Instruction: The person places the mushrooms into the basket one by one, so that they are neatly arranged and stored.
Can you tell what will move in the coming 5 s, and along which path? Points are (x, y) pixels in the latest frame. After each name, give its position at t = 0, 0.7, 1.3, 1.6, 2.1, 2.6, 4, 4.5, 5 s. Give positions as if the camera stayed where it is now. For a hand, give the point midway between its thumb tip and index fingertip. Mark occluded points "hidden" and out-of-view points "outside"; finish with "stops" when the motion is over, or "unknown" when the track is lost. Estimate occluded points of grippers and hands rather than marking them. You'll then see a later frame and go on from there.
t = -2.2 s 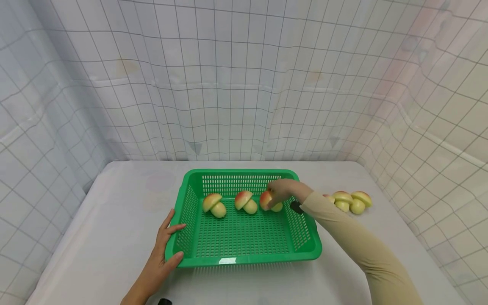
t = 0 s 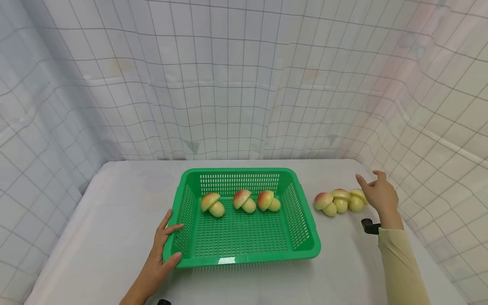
yellow toy mushroom with reddish cap: (358, 200) (358, 200) (358, 199) (359, 200) (362, 199) (367, 196) (338, 179) (321, 180) (304, 188)
right hand: (358, 174) (356, 193) (354, 197) (355, 198) (357, 197) (362, 194) (332, 176) (314, 178) (295, 186)

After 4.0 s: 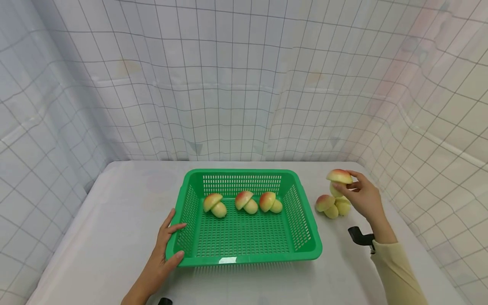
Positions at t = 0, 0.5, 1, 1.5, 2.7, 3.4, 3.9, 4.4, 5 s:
yellow toy mushroom with reddish cap: (339, 181) (322, 182) (305, 189) (291, 195) (248, 208) (223, 223) (218, 230) (215, 231) (214, 233)
right hand: (333, 178) (316, 180) (297, 187) (281, 195) (237, 209) (214, 224) (209, 230) (205, 231) (204, 233)

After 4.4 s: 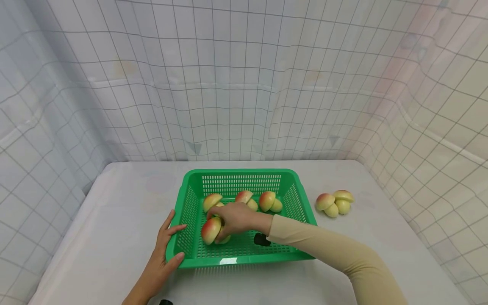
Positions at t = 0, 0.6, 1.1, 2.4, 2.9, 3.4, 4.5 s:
right hand: (205, 231) (204, 233) (203, 233) (214, 222) (246, 190) (302, 165) (340, 193)

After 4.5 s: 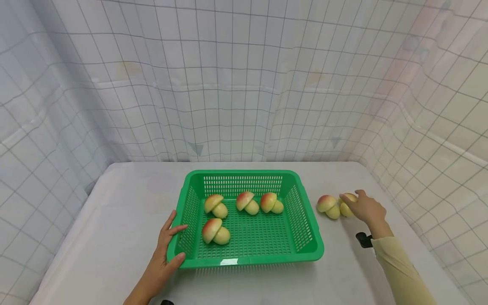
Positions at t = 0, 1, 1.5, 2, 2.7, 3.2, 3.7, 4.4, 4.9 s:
yellow toy mushroom with reddish cap: (348, 204) (349, 204) (349, 203) (349, 204) (350, 201) (349, 194) (336, 188) (309, 200) (297, 208)
right hand: (341, 195) (343, 197) (343, 197) (342, 197) (344, 195) (342, 188) (330, 182) (298, 195) (285, 205)

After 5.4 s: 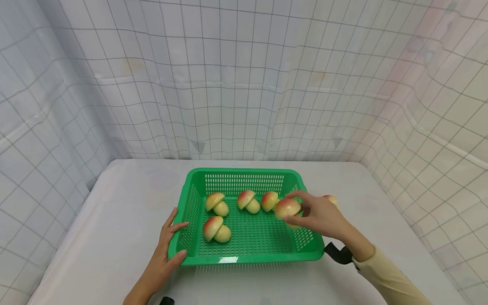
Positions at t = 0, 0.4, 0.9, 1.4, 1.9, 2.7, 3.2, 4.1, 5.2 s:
yellow toy mushroom with reddish cap: (289, 213) (280, 217) (265, 222) (254, 227) (249, 228) (248, 229) stops
right hand: (277, 209) (266, 214) (252, 222) (242, 226) (236, 228) (236, 228) (236, 227) (252, 206) (326, 187)

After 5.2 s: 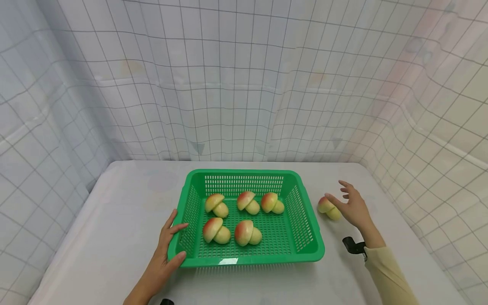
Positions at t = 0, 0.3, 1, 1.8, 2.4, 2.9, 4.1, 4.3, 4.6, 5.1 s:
yellow toy mushroom with reddish cap: (329, 208) (329, 208) (329, 207) (329, 207) (329, 206) (330, 207) (335, 198) (335, 195) (335, 193) (330, 192)
right hand: (326, 188) (323, 196) (322, 199) (321, 203) (321, 204) (322, 206) (327, 195) (328, 193) (327, 191) (321, 190)

